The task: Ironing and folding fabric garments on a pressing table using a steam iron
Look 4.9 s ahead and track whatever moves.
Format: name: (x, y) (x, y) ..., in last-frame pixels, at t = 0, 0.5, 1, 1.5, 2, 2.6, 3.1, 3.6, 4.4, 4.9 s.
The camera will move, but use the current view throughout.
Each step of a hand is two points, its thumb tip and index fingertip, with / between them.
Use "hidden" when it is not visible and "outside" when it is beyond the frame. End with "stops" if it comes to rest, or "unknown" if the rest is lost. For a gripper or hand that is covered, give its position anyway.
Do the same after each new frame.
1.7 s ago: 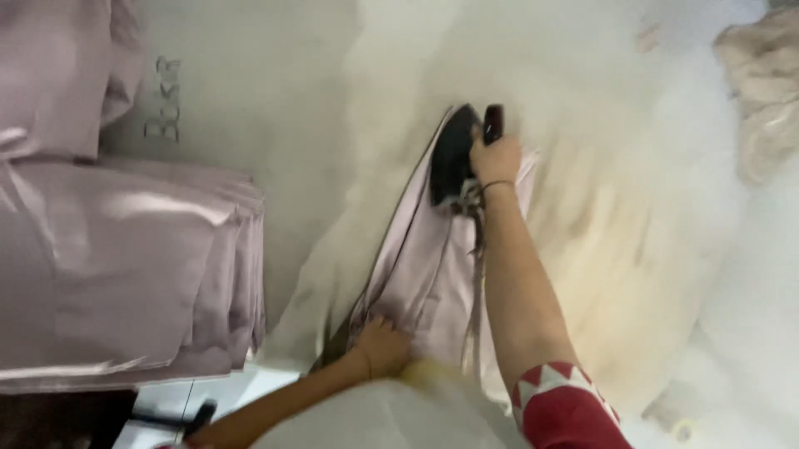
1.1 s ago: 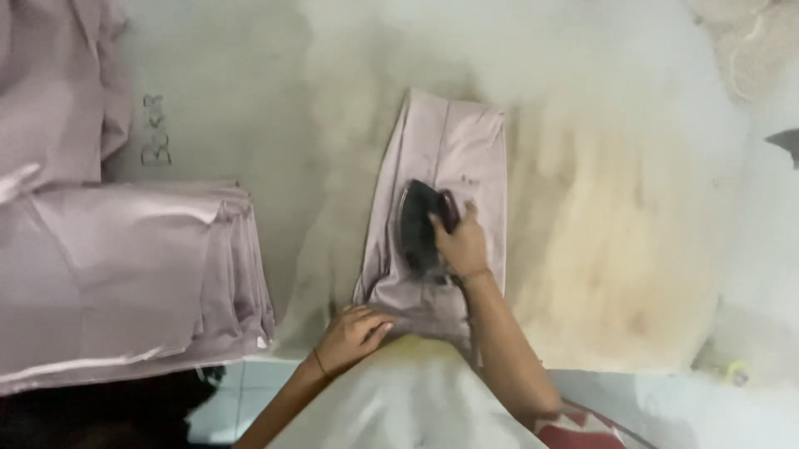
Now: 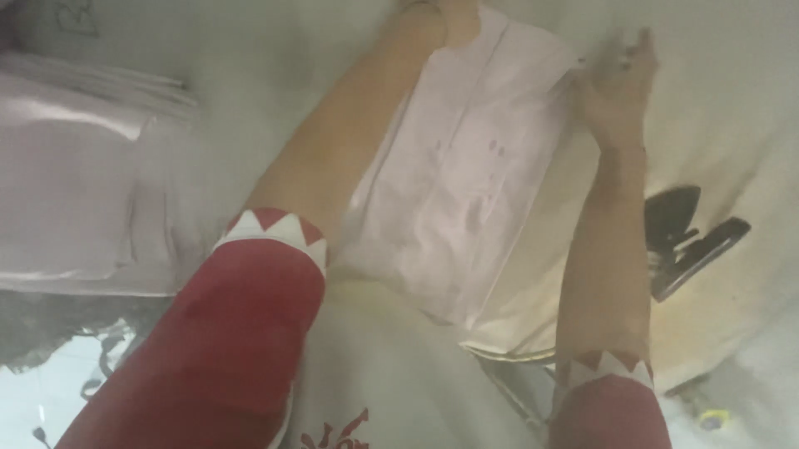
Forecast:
pink satin trousers: (462, 168) (429, 255) (414, 241) (413, 250) (417, 244) (420, 226) (414, 247) (111, 356) (16, 190) (62, 172)
left hand: (477, 10)/(479, 18) (391, 206)/(397, 205) (347, 308)/(351, 299) (364, 220)/(370, 194) (372, 187)/(363, 174) (340, 273)/(325, 261) (347, 286)/(339, 262) outside outside outside
right hand: (583, 77)/(649, 41) (529, 247)/(529, 241) (435, 326)/(433, 322) (500, 261)/(523, 240) (510, 238)/(514, 238) (467, 295)/(499, 288) (447, 301)/(464, 286) (187, 410)/(204, 408) (102, 248)/(128, 233) (275, 176)/(294, 173)

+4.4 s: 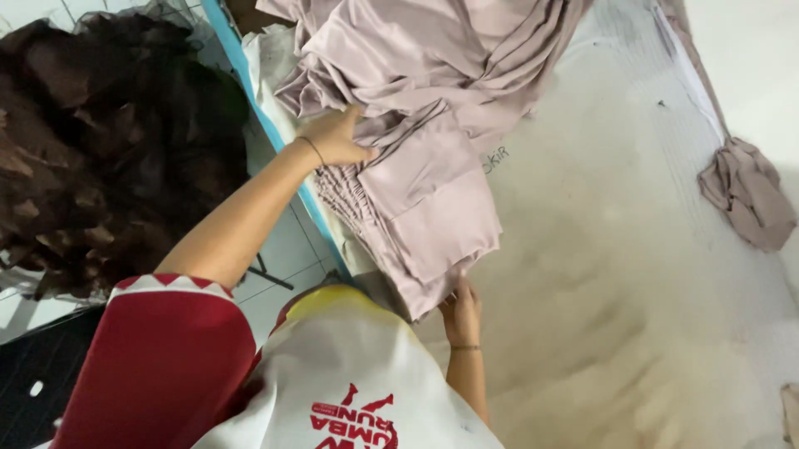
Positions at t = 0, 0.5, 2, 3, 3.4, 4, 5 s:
pink satin trousers: (424, 206) (389, 429) stops
pink satin trousers: hidden (426, 13) (526, 337) (463, 388) (405, 384) outside outside
left hand: (377, 152)/(362, 111) (448, 18)/(388, 12) (458, 424)/(451, 408) (467, 421)/(483, 401) outside/(369, 436) outside outside
right hand: (461, 271)/(448, 269) (540, 305)/(515, 305) (511, 389)/(506, 385) (514, 427)/(532, 420) outside outside outside

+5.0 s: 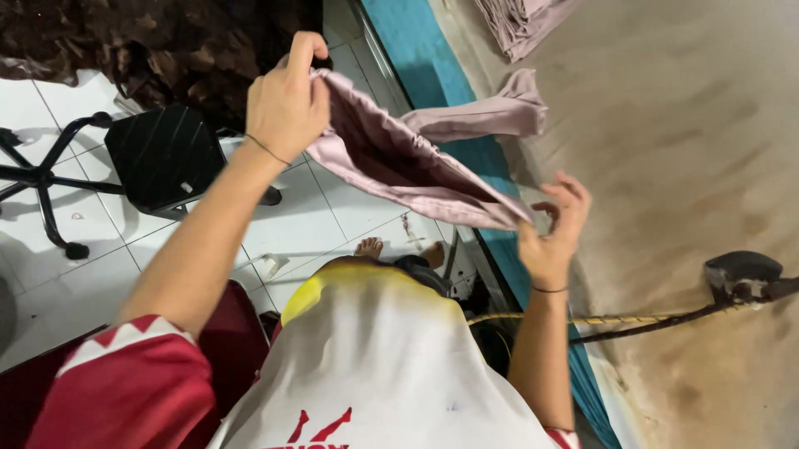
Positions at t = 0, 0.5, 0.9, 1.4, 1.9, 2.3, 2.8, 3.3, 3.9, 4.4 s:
pink satin trousers: (412, 162) (418, 198) (378, 134) (355, 149) (385, 205) (413, 214) (448, 220) (475, 205) (519, 202) (542, 195)
left hand: (309, 82)/(322, 58) (271, 117)/(333, 142) (278, 46)/(363, 10) (259, 96)/(391, 102) (293, 125)/(259, 134) (337, 124)/(326, 122) (373, 137)/(353, 130) (386, 144)/(392, 131) (422, 113)/(417, 100) (428, 77)/(446, 82)
right hand: (527, 215)/(544, 189) (593, 236)/(543, 236) (490, 241)/(517, 203) (419, 166)/(429, 127) (489, 254)/(490, 257) (517, 320)/(530, 316) (558, 303)/(563, 296) (594, 303)/(604, 292) (677, 295)/(688, 295) (668, 317)/(686, 297)

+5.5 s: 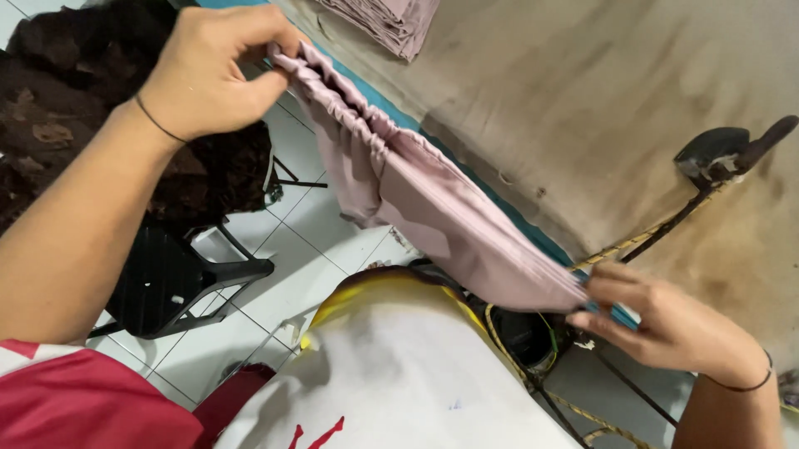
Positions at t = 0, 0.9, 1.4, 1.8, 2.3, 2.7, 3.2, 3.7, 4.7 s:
pink satin trousers: (418, 193) hidden hidden hidden (612, 33) (587, 74) (582, 79) (591, 81) (592, 83)

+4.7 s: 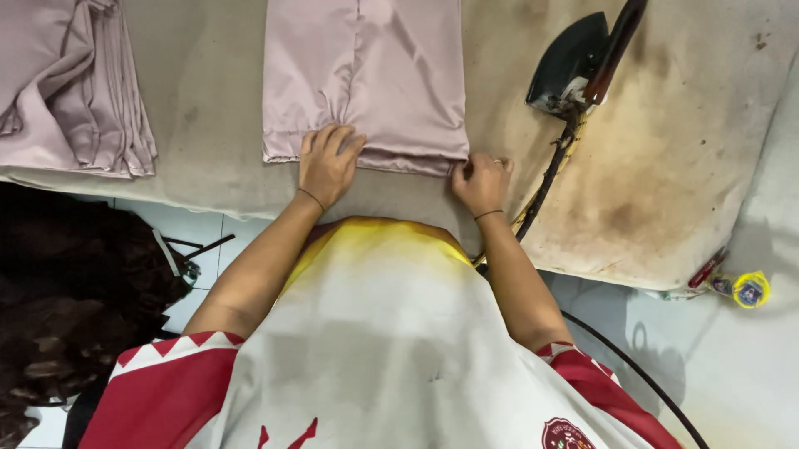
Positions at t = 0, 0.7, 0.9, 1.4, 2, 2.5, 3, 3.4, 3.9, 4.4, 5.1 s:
black steam iron: (578, 66) (578, 66) (578, 66) (573, 65) (448, 131) (384, 137) (287, 145) (391, 112) outside outside (382, 106)
pink satin trousers: (365, 77) (365, 83) (365, 88) (355, 73) (361, 74) (327, 33) (332, 10) (348, 11) (365, 32) stops
left hand: (358, 151)/(364, 139) (292, 155)/(291, 134) (291, 158)/(284, 133) (266, 154)/(259, 152) (278, 155)/(270, 156) (263, 146)/(260, 140) (134, 164)/(140, 157) (273, 150)/(277, 142) (276, 169)/(286, 150) (264, 180)/(277, 150) (268, 157)/(252, 148)
right hand: (456, 165)/(466, 162) (469, 173)/(484, 159) (468, 172)/(482, 160) (590, 42)/(610, 59) (464, 124)/(459, 102) (380, 126)/(394, 114) (287, 138)/(302, 122) (384, 84)/(408, 112) outside outside (380, 95)/(414, 65)

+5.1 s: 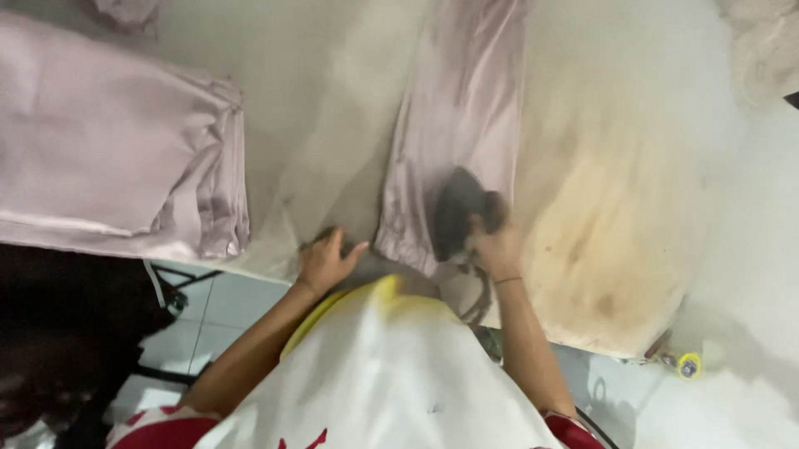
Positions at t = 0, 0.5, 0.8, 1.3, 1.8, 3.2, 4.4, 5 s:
black steam iron: (462, 215) (569, 253) (590, 264) stops
pink satin trousers: (459, 125) (459, 125) (441, 165) (438, 165) (434, 175) (522, 94) (440, 139) (430, 153)
left hand: (364, 250)/(344, 236) (406, 272)/(407, 228) (377, 243)/(379, 222) (369, 237)/(368, 216) (359, 256)/(352, 242) (343, 155)/(327, 146) (401, 201)/(411, 188) (356, 212)/(344, 205)
right hand: (475, 218)/(500, 195) (592, 241)/(624, 241) (495, 263)/(510, 236) (500, 256)/(509, 250) (491, 283)/(500, 271) outside (470, 212)/(469, 192) (483, 238)/(504, 232)

